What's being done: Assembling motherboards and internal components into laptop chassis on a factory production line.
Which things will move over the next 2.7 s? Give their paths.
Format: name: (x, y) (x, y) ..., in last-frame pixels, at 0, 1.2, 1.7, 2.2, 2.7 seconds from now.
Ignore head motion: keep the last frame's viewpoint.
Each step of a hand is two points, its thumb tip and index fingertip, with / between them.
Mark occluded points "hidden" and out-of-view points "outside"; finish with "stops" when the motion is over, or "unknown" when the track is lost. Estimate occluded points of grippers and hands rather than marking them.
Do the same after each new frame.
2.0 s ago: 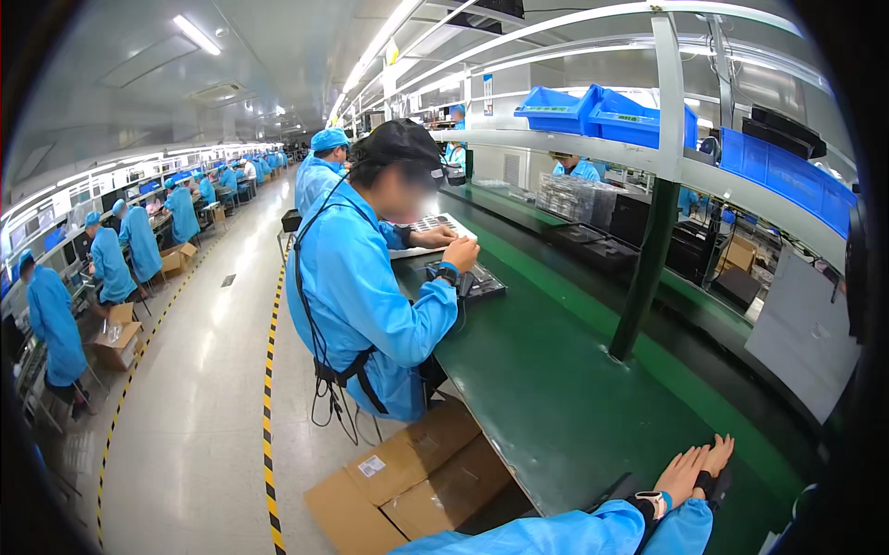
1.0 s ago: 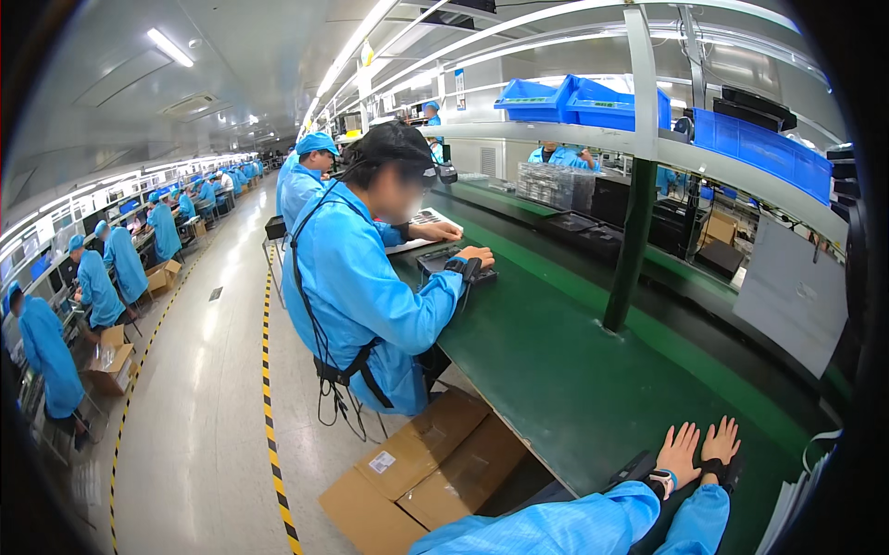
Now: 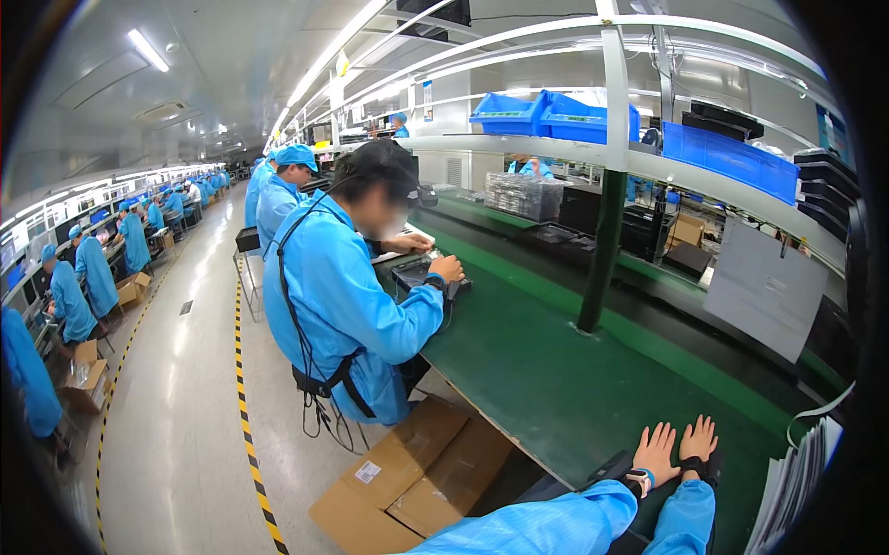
left hand: (677, 470)/(671, 428) (682, 466)/(690, 409) (684, 452)/(690, 402) (678, 443)/(686, 398) (672, 441)/(682, 401)
right hand: (687, 430)/(702, 416) (703, 426)/(722, 404) (696, 410)/(707, 395) (684, 400)/(686, 388) (682, 400)/(681, 390)

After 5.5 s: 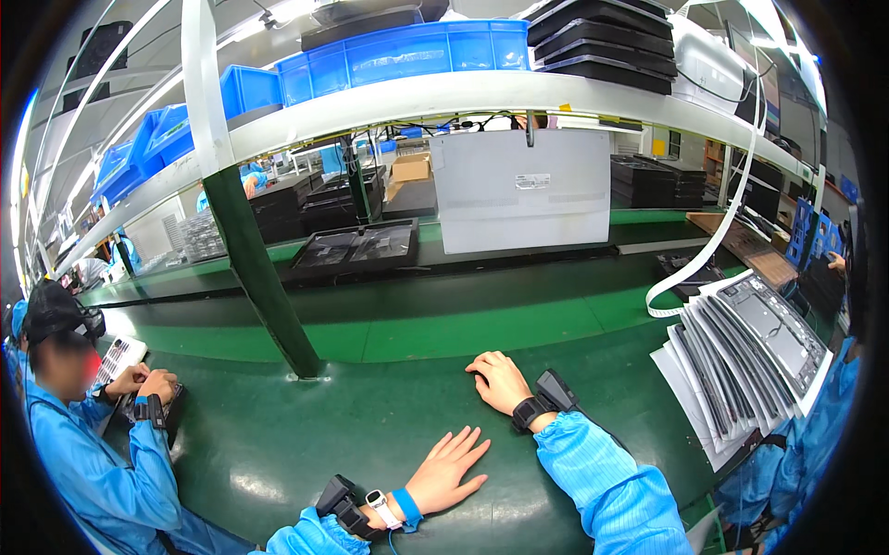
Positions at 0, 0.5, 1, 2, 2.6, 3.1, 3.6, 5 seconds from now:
gray laptop chassis: (686, 272) (686, 272) (686, 272) (686, 272) (686, 272) (686, 272) (686, 272) (559, 327)
right hand: (478, 378)/(470, 371) (478, 378)/(470, 370) (478, 379)/(470, 372) (481, 374)/(477, 363) (480, 371)/(480, 360) (531, 332)/(540, 321) (605, 308)/(617, 296) (550, 389)/(551, 374)

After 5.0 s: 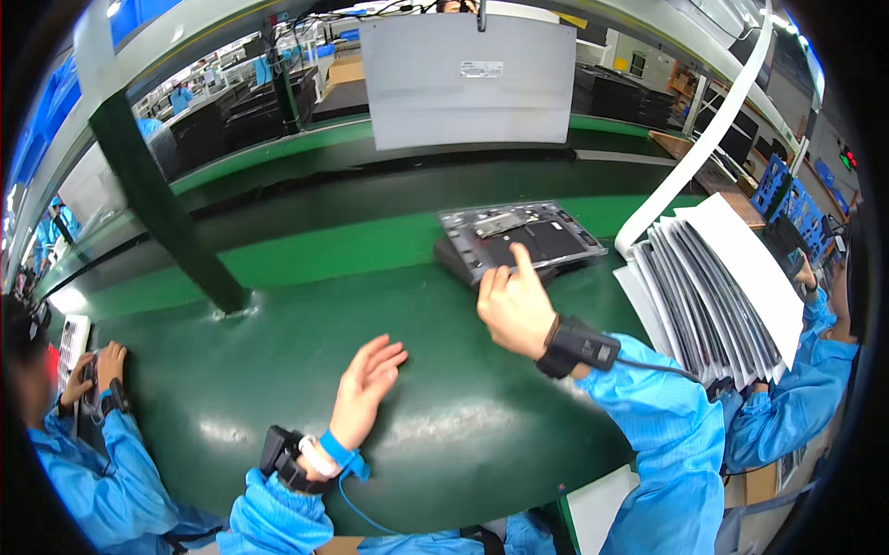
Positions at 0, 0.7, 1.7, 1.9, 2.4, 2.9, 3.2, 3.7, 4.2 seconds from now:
gray laptop chassis: (521, 237) (423, 420) (421, 435) stops
small motherboard: (503, 223) (409, 380) (422, 418) (419, 402) (424, 408) (447, 419) stops
left hand: (395, 372)/(390, 338) (328, 422)/(323, 365) (414, 424)/(405, 398) (421, 401)/(408, 384) (427, 396)/(417, 365) (459, 417)/(454, 408) (459, 417)/(453, 407) (444, 413)/(447, 400) (447, 414)/(448, 400)
right hand: (505, 306)/(506, 288) (544, 402)/(541, 371) (502, 394)/(497, 390) (489, 388)/(485, 384) (480, 392)/(482, 387) (486, 420)/(477, 407) (476, 411)/(477, 405) (486, 395)/(489, 389) (486, 394)/(487, 389)

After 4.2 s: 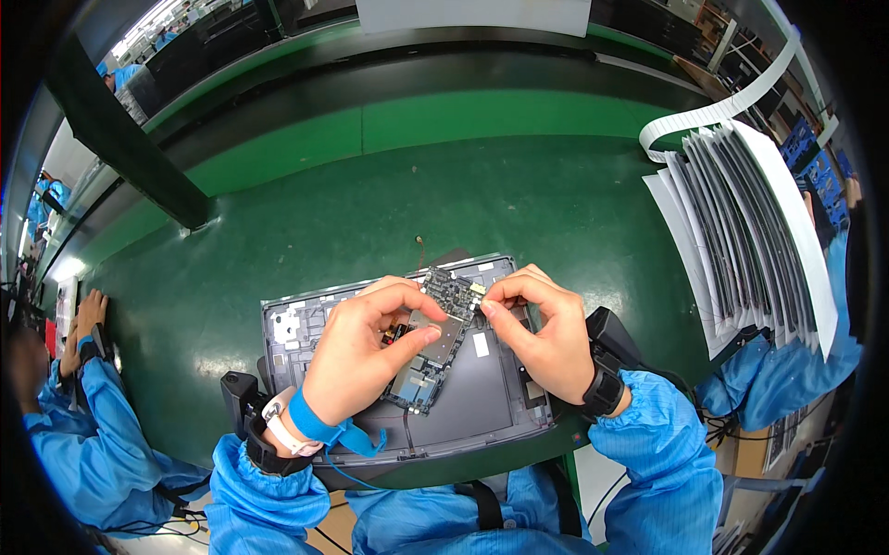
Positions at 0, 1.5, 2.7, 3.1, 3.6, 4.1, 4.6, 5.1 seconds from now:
small motherboard: (433, 340) (432, 338) (429, 340) (420, 330) (419, 331) (419, 332) (427, 324) (424, 324)
left hand: (436, 336)/(437, 317) (435, 339)/(434, 314) (431, 331)/(428, 278) (424, 322)/(417, 264) (424, 322)/(416, 262) (425, 320)/(419, 266) (431, 327)/(434, 315) (430, 325)/(430, 313)
right hand: (487, 310)/(488, 303) (486, 310)/(487, 303) (498, 302)/(501, 286) (619, 391)/(611, 379) (560, 372)/(539, 371) (556, 385)/(533, 377) (457, 323)/(449, 347) (452, 325)/(456, 317)

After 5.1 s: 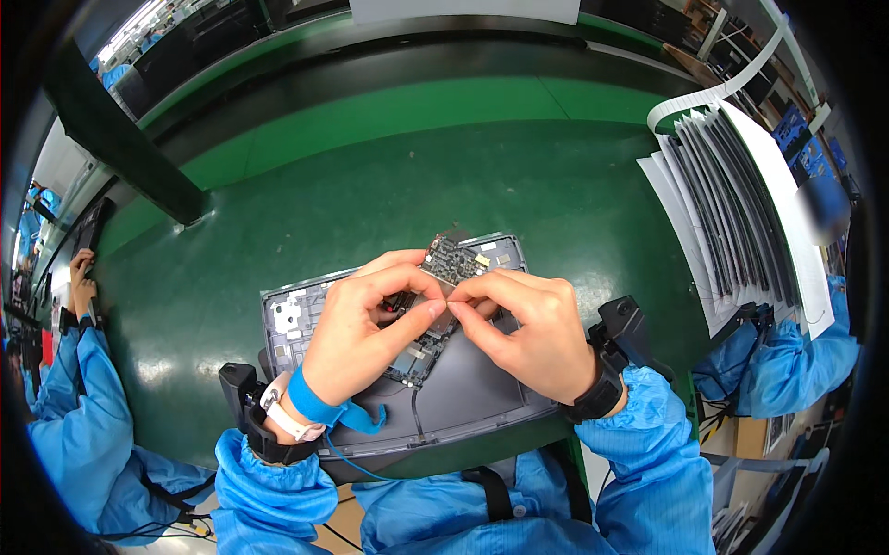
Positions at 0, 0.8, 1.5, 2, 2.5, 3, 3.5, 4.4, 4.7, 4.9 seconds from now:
small motherboard: (432, 308) (433, 314) (430, 313) (428, 313) (407, 283) (404, 293) (409, 297) (416, 298) (367, 314) (367, 314)
left hand: (438, 309)/(438, 296) (430, 309)/(434, 283) (426, 304)/(427, 256) (421, 303)/(426, 257) (389, 277)/(415, 239) (396, 280)/(421, 257) (403, 283)/(426, 261) (412, 300)/(427, 270) (297, 249)/(304, 211) (244, 238)/(242, 214)
right hand: (460, 308)/(465, 298) (487, 283)/(484, 290) (484, 285)/(482, 284) (483, 286)/(482, 284) (471, 305)/(473, 296) (444, 406)/(438, 378) (452, 409)/(434, 380) (507, 264)/(507, 265) (462, 273)/(450, 254) (372, 324)/(348, 292)

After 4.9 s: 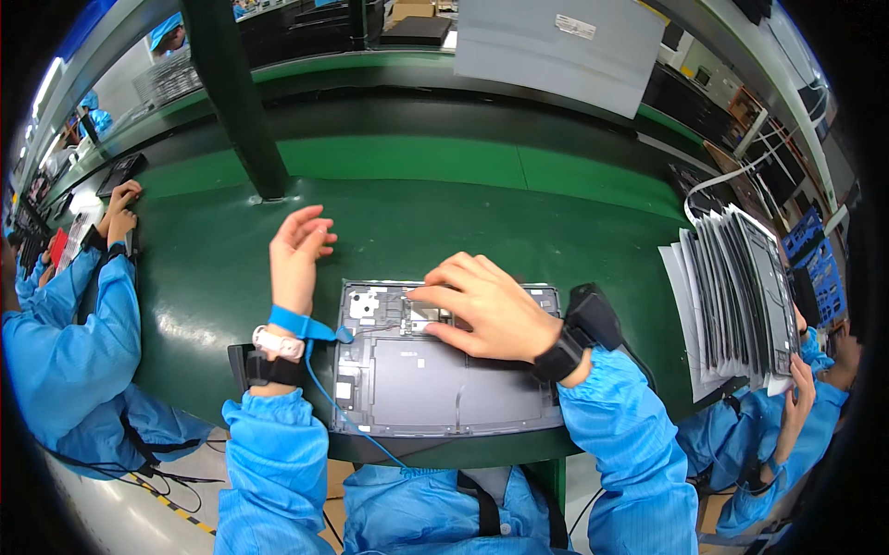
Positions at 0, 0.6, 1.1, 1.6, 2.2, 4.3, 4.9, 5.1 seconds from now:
gray laptop chassis: (450, 358) (450, 358) (450, 358) (455, 356) (514, 245) (353, 129) stops
small motherboard: (444, 314) (444, 314) (444, 314) (457, 315) (530, 206) (360, 113) stops
gray laptop chassis with loose motherboard: hidden (687, 186) (687, 186) (687, 186) (687, 186) (608, 163) (467, 327) (432, 365)
left hand: (327, 227)/(328, 206) (338, 235)/(338, 222) (340, 235)/(340, 224) (368, 238)/(375, 255) (334, 227)/(336, 223) (396, 257)/(403, 242) (327, 330)/(338, 293) (289, 342)/(303, 305)
right hand: (432, 328)/(421, 297) (417, 339)/(407, 309) (462, 411)/(447, 366) (571, 358)/(555, 345) (616, 251)/(597, 249) (582, 235)/(593, 217) (436, 455)/(419, 427) (522, 368)/(518, 356)

